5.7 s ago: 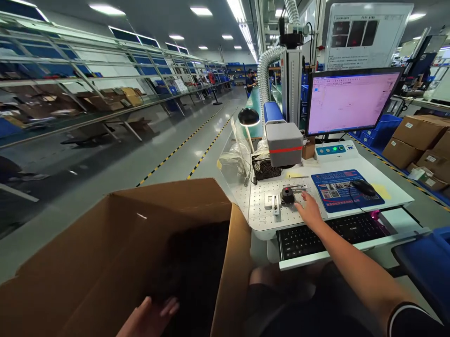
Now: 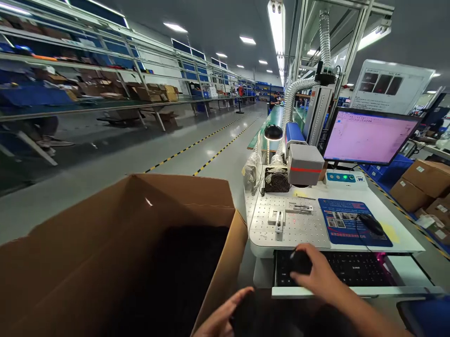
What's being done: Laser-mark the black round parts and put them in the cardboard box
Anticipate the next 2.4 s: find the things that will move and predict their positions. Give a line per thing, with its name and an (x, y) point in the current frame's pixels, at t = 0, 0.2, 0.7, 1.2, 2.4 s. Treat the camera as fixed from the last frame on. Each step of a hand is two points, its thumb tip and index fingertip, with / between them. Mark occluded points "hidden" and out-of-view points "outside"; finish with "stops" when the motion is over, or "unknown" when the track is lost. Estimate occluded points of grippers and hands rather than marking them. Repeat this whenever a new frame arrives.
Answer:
black round part: (300, 263) (300, 218) (291, 212) stops
black round part: hidden (216, 289) (221, 296) (221, 296) (228, 289)
right hand: (297, 275)/(297, 254) (295, 224)/(301, 218) (286, 217)/(293, 211) (292, 223)/(296, 213) (322, 291)/(315, 274)

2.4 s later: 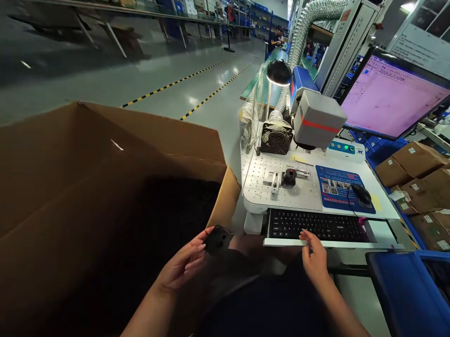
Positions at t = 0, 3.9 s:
black round part: (217, 241) (280, 305)
left hand: (207, 246)/(214, 230) (273, 281)/(282, 277)
right hand: (308, 246)/(303, 232) (309, 309)/(304, 270)

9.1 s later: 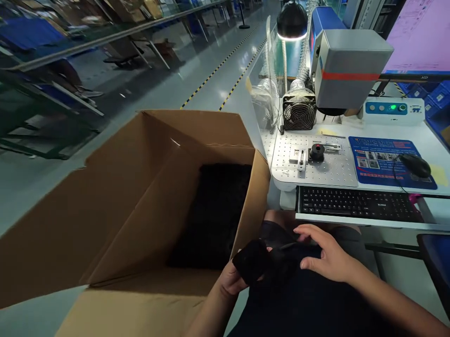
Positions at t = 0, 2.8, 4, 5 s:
black round part: (281, 260) (321, 291) (320, 157) (313, 153)
black round part: (252, 262) (297, 266) (248, 216) (243, 217)
left hand: (245, 249)/(261, 248) (289, 260)/(293, 258) (243, 209)/(252, 209) (240, 211)/(246, 211)
right hand: (301, 264)/(295, 232) (404, 279)/(390, 254) (314, 161)/(324, 151) (312, 159)/(323, 148)

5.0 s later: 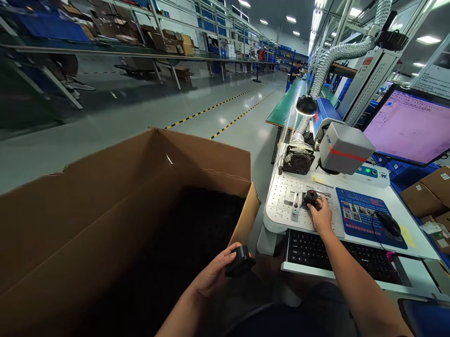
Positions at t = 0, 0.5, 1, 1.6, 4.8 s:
black round part: (240, 261) (242, 260) (244, 258) (244, 257) (283, 290)
left hand: (238, 253)/(243, 254) (238, 252)/(246, 250) (238, 251)/(249, 244) (238, 249)/(249, 245) (287, 316)/(292, 279)
right hand: (310, 204)/(320, 195) (319, 208)/(327, 199) (336, 270)/(331, 256) (337, 259)/(333, 246) outside/(348, 303)

